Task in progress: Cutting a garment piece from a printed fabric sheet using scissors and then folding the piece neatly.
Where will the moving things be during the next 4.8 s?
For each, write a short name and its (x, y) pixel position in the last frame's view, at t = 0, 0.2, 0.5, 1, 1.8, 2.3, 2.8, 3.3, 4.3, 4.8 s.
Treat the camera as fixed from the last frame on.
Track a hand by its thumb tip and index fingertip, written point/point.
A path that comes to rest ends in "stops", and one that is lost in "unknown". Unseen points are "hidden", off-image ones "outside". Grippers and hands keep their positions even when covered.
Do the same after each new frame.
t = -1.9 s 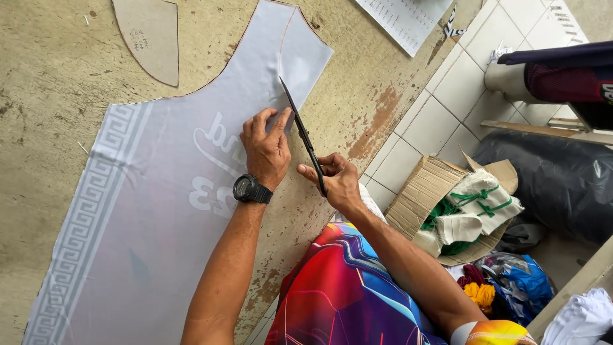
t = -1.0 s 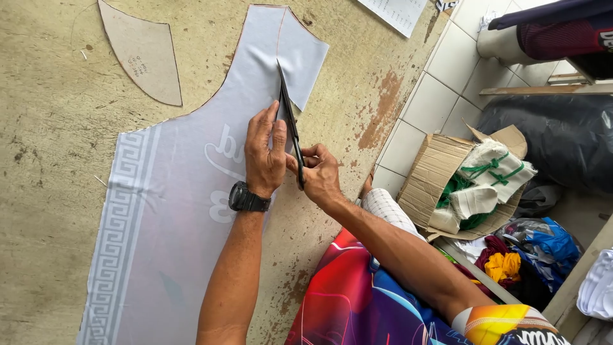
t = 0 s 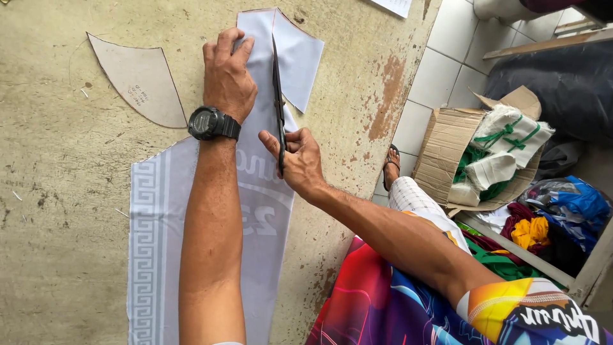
black tailor's scissors: (279, 107) (277, 108) (274, 96) (272, 85) (274, 66) (276, 59) (381, 75) (420, 101) outside outside
curved cardboard neckline template: (142, 80) (142, 80) (142, 80) (142, 80) (142, 80) (142, 80) (142, 80) (142, 80) (143, 83) outside
grey and black neckline offcut: (298, 59) (298, 59) (298, 59) (298, 59) (298, 59) (298, 59) (303, 50) outside hidden hidden
left hand: (231, 70)/(253, 41) (230, 69)/(253, 41) (227, 70)/(253, 41) (228, 66)/(253, 40) (228, 61)/(253, 40) (231, 62)/(253, 38) (299, 77)/(295, 68) outside (168, 104)/(151, 114) (318, 33)/(303, 32)
right hand: (264, 135)/(285, 141) (262, 134)/(283, 139) (256, 118)/(276, 128) (254, 106)/(274, 117) (255, 83)/(275, 100) (257, 74)/(278, 91) (373, 116)/(374, 102) (426, 128)/(426, 108) outside outside

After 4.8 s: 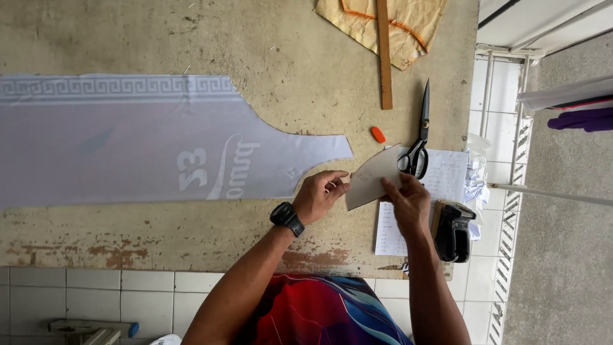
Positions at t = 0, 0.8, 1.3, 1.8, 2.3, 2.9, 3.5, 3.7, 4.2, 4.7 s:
jersey panel printed with lettering and 23: (134, 142) (134, 142) (124, 143) (142, 141) (154, 136) (159, 142) (168, 141) (171, 141) (161, 141) (173, 131)
curved cardboard neckline template: (374, 179) (405, 182) stops
left hand: (347, 182)/(346, 172) (43, 205)/(32, 204) outside (107, 166)/(102, 166) (122, 169)/(104, 155) (119, 175)/(110, 159) (172, 201)/(167, 198) (176, 203)/(169, 197) (146, 170)/(138, 159) (149, 153)/(146, 148)
right hand: (387, 178)/(395, 173) (355, 178)/(367, 174) (350, 149)/(364, 144) (264, 134)/(274, 133) (211, 181)/(239, 177) (227, 175)/(235, 165) (137, 169)/(151, 162) (149, 162)/(158, 161) (200, 149)/(198, 138) (139, 162)/(144, 154)

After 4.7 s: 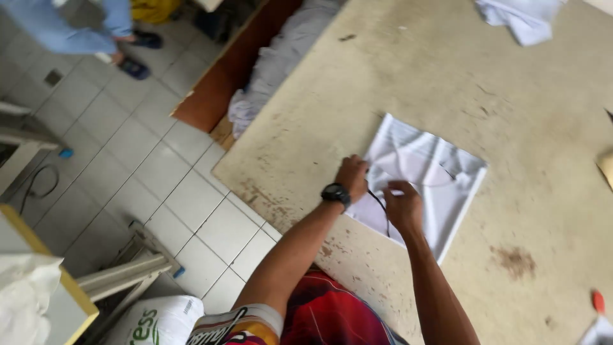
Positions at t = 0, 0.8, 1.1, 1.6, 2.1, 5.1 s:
jersey panel printed with lettering and 23: (420, 184) (413, 180) (430, 207) (422, 208) (424, 208) (395, 222)
jersey panel printed with a large 3: (522, 16) (522, 16) (522, 16) hidden hidden (594, 281)
left hand: (365, 179)/(366, 174) (388, 188)/(392, 178) (386, 235)/(387, 223) (395, 259)/(400, 247) (393, 216)/(392, 213) (472, 190)/(533, 129)
right hand: (385, 192)/(387, 187) (409, 192)/(415, 182) (537, 274)/(560, 277) (540, 296)/(561, 296) (450, 290)/(464, 290) outside

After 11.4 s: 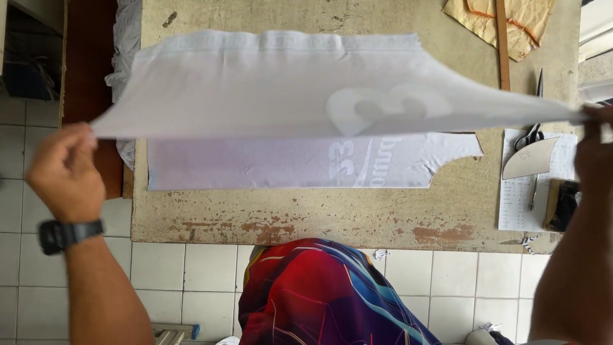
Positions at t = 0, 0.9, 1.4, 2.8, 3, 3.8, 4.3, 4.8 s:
jersey panel printed with lettering and 23: (306, 161) (306, 161) (306, 161) (290, 153) (280, 146) (310, 146) (268, 154) (269, 157)
jersey panel printed with a large 3: (297, 88) (298, 140) (292, 138) (294, 148) (286, 142) (311, 143) (275, 149) (276, 155)
left hand: (84, 138)/(89, 134) (156, 186)/(153, 178) (150, 189)/(147, 176) (171, 190)/(168, 190) (175, 184)/(173, 173) (266, 177)/(251, 167) (273, 172)/(273, 171) (280, 180)/(265, 177)
right hand: (583, 110)/(580, 110) (470, 185)/(468, 179) (464, 176)/(476, 173) (460, 149)/(465, 157) (407, 137)/(416, 138) (352, 186)/(371, 181) (261, 216)/(255, 203) (318, 237)/(321, 232)

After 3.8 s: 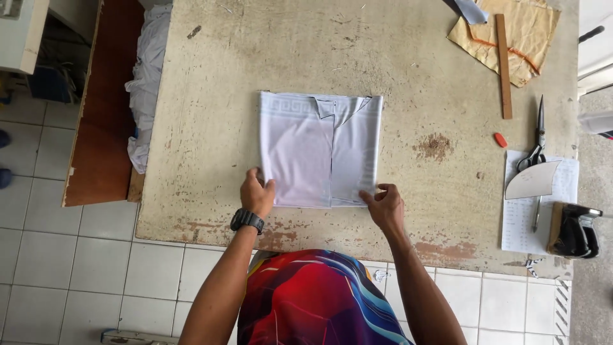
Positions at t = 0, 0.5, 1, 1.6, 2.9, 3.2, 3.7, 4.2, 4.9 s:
jersey panel printed with lettering and 23: (320, 150) (291, 151) (291, 160) (307, 209) outside outside (320, 213) (338, 165) (279, 143)
jersey panel printed with a large 3: (320, 150) (287, 151) (286, 159) (311, 215) outside outside (318, 213) (345, 161) (283, 141)
left hand: (275, 180)/(261, 170) (283, 174)/(282, 174) (289, 184)/(274, 180) (327, 234)/(312, 218) outside outside (320, 264)/(313, 226) (352, 187)/(340, 173) (284, 131)/(288, 103)
right hand: (358, 194)/(377, 190) (270, 213)/(265, 201) (323, 241)/(326, 237) (372, 215)/(375, 213) (286, 257)/(261, 235) (293, 259)/(268, 230) (382, 219)/(374, 204) (471, 35)/(488, 10) (490, 11)/(493, 3)

